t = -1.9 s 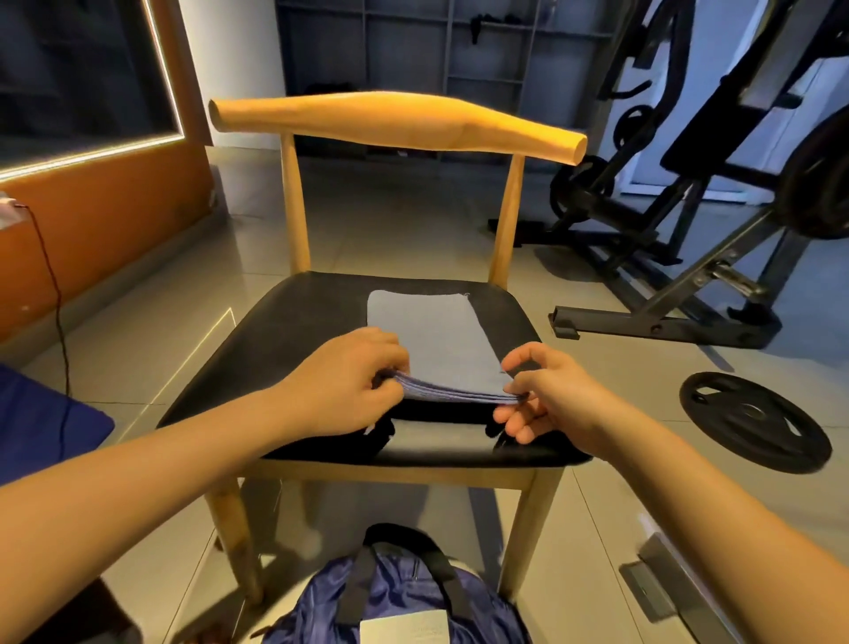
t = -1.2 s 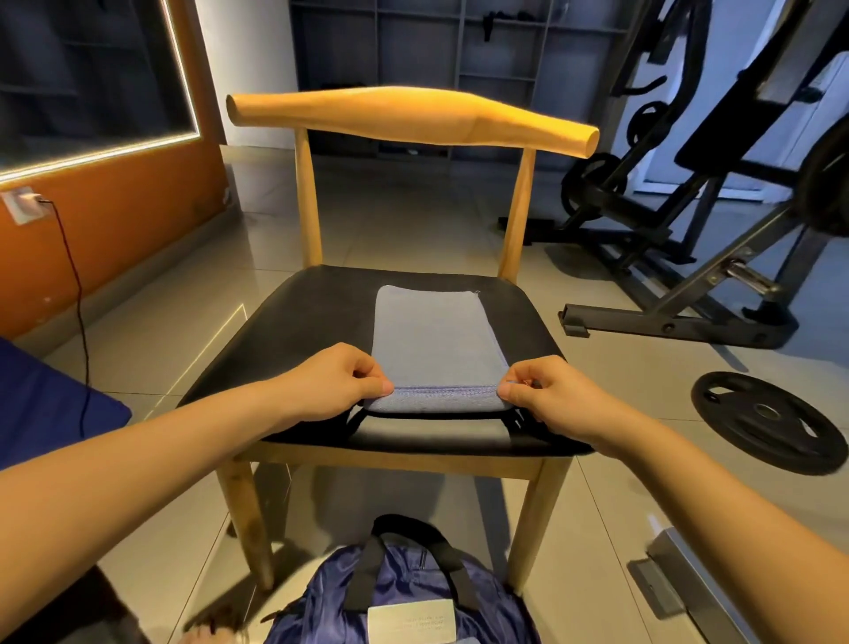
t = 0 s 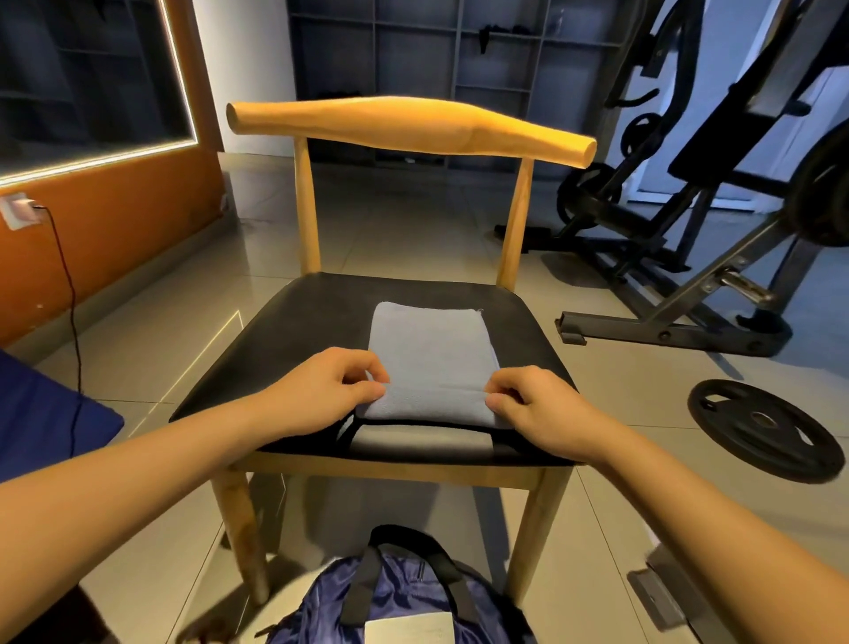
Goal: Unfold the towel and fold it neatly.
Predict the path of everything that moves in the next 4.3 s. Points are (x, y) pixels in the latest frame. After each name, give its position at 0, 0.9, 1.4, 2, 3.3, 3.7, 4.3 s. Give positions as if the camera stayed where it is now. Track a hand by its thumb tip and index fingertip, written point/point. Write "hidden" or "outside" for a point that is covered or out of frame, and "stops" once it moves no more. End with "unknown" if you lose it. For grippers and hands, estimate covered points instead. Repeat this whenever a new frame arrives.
light blue towel: (431, 364) (432, 370) (429, 367) (428, 368) (424, 344) (427, 335) (422, 336)
left hand: (385, 381)/(391, 386) (387, 384)/(366, 406) (397, 404)/(388, 379) (392, 350)/(388, 356) (405, 322)/(412, 323) (419, 315)/(421, 317) (418, 327)/(387, 339)
right hand: (486, 395)/(489, 411) (481, 388)/(496, 415) (470, 413)/(473, 394) (465, 373)/(475, 378) (458, 339)/(451, 337) (453, 332)/(447, 321) (461, 317)/(448, 314)

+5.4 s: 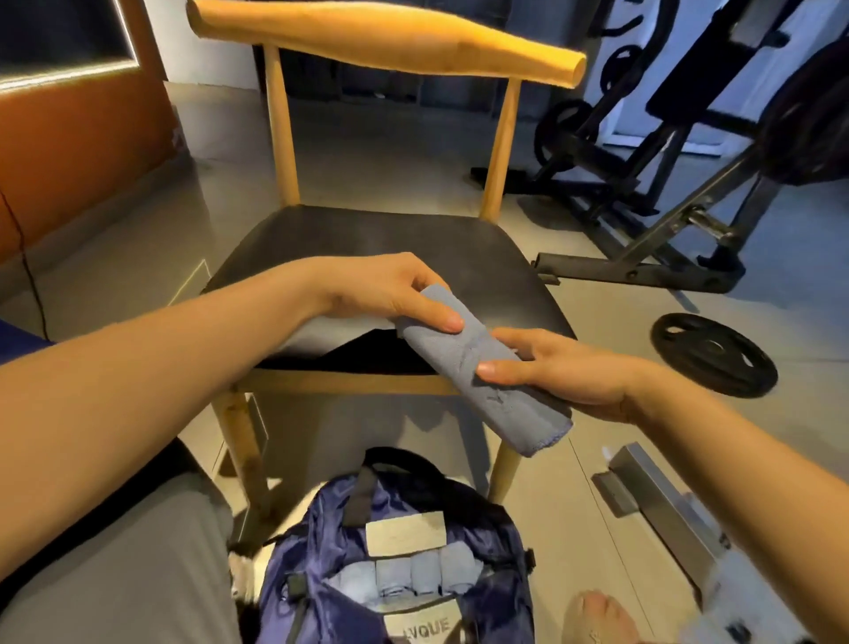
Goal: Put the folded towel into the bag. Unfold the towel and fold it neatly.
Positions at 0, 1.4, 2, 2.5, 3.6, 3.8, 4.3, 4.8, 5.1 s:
light blue towel: (483, 370) (450, 578) (435, 520) (419, 526) (431, 525) (427, 538) (435, 549) (451, 546) (451, 546)
light blue towel: (749, 604) (749, 604) (749, 604) (749, 604) (749, 604) (749, 604) (749, 604) (749, 604) outside
navy duffel bag: (398, 571) (383, 617) (386, 607) (384, 610) (382, 613) (383, 618) (385, 619) (429, 531) (429, 531)
left hand: (460, 324)/(457, 329) (438, 472)/(424, 471) (445, 458)/(433, 463) (438, 461)/(425, 463) (443, 463)/(441, 464) (440, 484)/(430, 485) (428, 493)/(426, 501) (542, 520)/(526, 528) outside/(670, 634)
right hand: (476, 370)/(461, 360) (460, 585)/(462, 555) (435, 532)/(445, 533) (424, 539)/(433, 533) (423, 536)/(441, 504) (428, 542)/(442, 513) (435, 577)/(442, 532) (556, 577)/(552, 571) outside

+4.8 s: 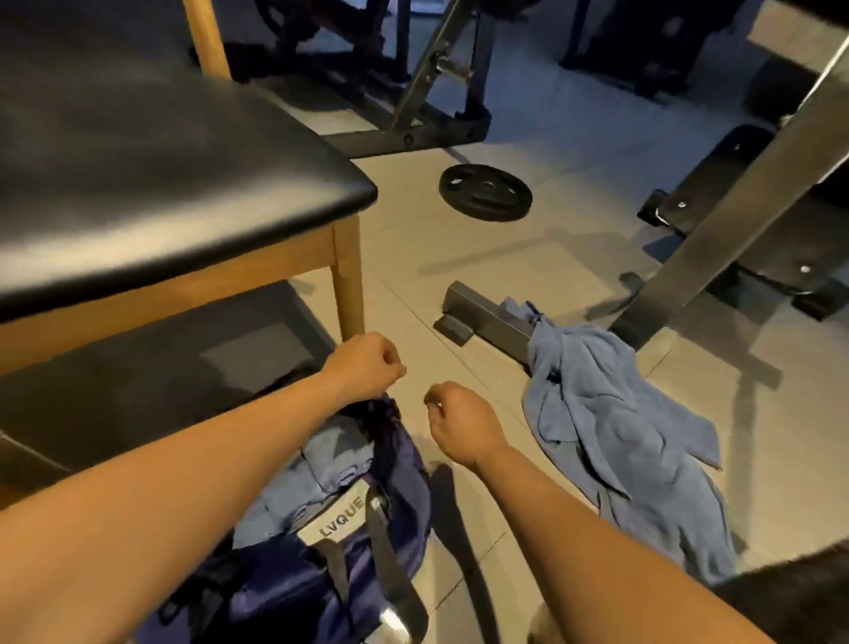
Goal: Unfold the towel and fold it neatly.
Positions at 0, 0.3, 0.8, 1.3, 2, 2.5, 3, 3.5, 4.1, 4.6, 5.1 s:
light blue towel: (624, 438) (623, 409) (629, 436) (666, 406) (564, 74) outside outside outside outside outside outside
left hand: (404, 367)/(393, 381) (524, 402)/(519, 398) (609, 447)/(597, 445) (625, 313)/(616, 314) outside outside outside outside outside outside (7, 34)/(26, 43)
right hand: (431, 405)/(427, 404) (585, 419)/(588, 427) (644, 438)/(653, 443) (684, 359)/(692, 362) outside/(525, 16) outside outside outside outside outside (192, 47)/(190, 71)

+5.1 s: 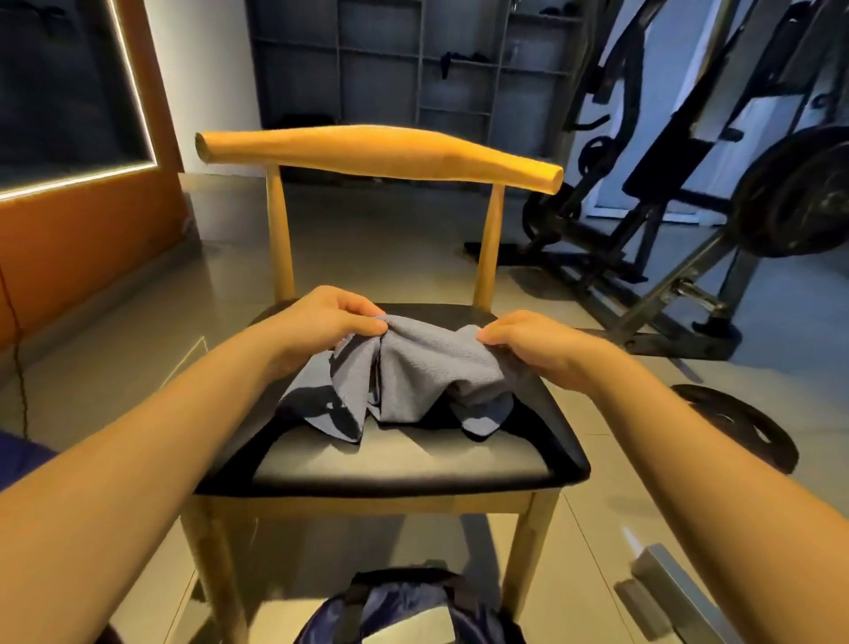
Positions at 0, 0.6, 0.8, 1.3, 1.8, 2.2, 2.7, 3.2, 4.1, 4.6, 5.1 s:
light blue towel: (409, 370) (420, 364) (432, 374) (427, 397) (446, 391) (448, 402) (459, 405) (460, 411) (459, 410) (458, 406) (479, 387)
left hand: (383, 329)/(389, 331) (322, 279)/(332, 266) (365, 293)/(369, 281) (423, 374)/(419, 346) (440, 337)/(434, 351) (449, 362)/(454, 360) (465, 356)/(471, 351) (462, 368)/(473, 374) (458, 355)/(476, 358) (464, 350)/(463, 322) (415, 357)/(414, 361)
right hand: (476, 341)/(470, 362) (516, 402)/(516, 406) (525, 352)/(520, 355) (461, 367)/(463, 362) (492, 363)/(493, 358) (472, 376)/(462, 355) (470, 351)/(460, 351) (478, 361)/(476, 360) (467, 357)/(467, 359) (471, 346)/(475, 350) (537, 327)/(532, 332)

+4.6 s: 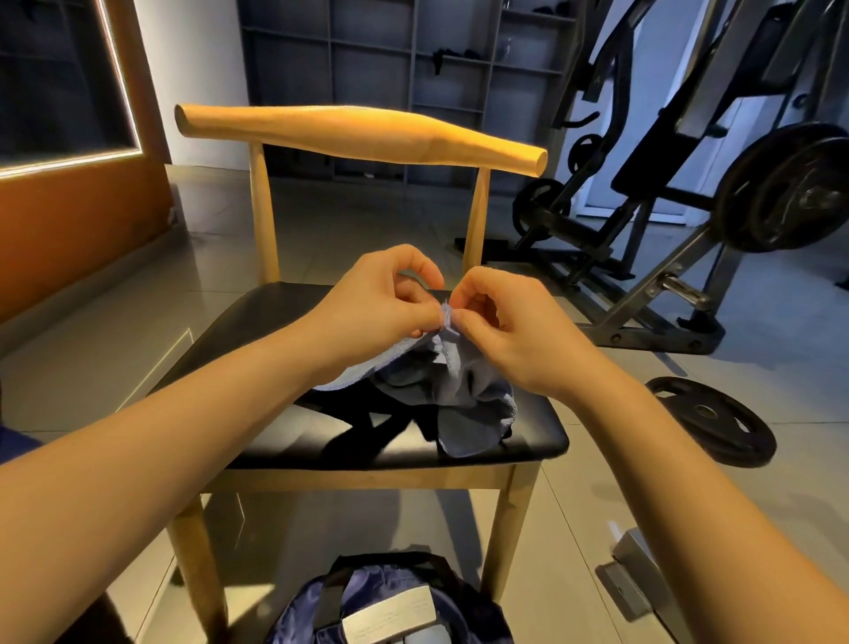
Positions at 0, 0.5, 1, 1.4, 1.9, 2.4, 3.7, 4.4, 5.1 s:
light blue towel: (435, 374) (458, 360) (436, 360) (442, 354) (437, 335) (483, 352) (451, 353) (413, 204) (387, 204)
left hand: (441, 319)/(441, 291) (393, 328)/(392, 331) (550, 389)/(516, 410) (571, 329)/(519, 371) (538, 306)/(498, 336) (455, 334)/(443, 343) (338, 314)/(334, 321) (215, 38)/(235, 29) (190, 50)/(197, 54)
right hand: (449, 315)/(452, 318) (517, 303)/(512, 307) (536, 299)/(527, 302) (541, 294)/(535, 290) (541, 260)/(527, 261) (601, 249)/(587, 247) (579, 291)/(568, 284) (553, 76)/(527, 95) (531, 59)/(514, 70)

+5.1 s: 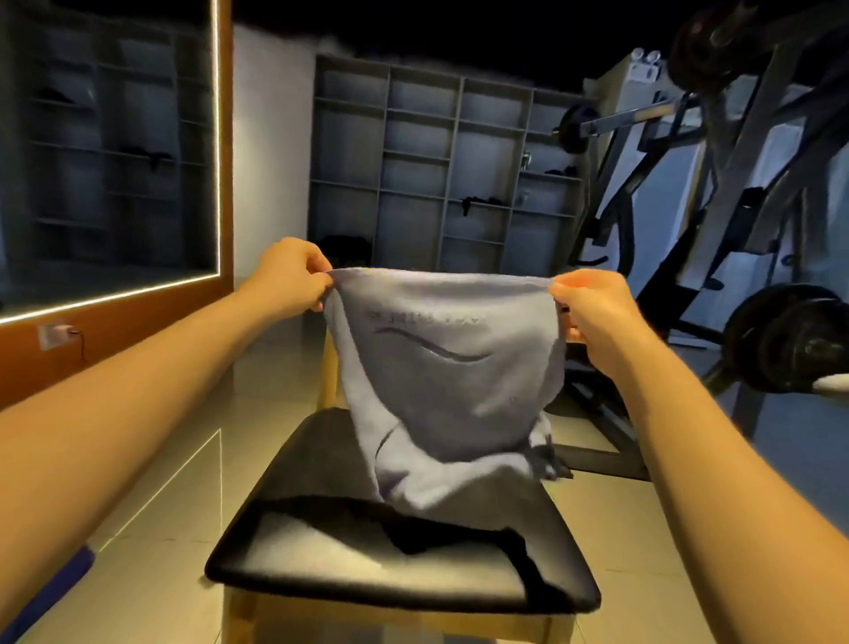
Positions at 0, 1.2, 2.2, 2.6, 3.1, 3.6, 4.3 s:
light blue towel: (448, 378) (427, 519) (422, 540) (424, 546) (422, 526) (422, 544) (418, 531)
left hand: (329, 278)/(333, 280) (314, 572)/(311, 577) (370, 429)/(355, 443) (367, 427)/(356, 434) (358, 408)/(358, 411) (370, 427)/(362, 432) (356, 425)/(354, 426)
right hand: (552, 291)/(540, 295) (549, 570)/(547, 583) (509, 454)/(508, 463) (491, 452)/(501, 455) (511, 443)/(510, 446) (502, 443)/(506, 449) (502, 438)/(504, 438)

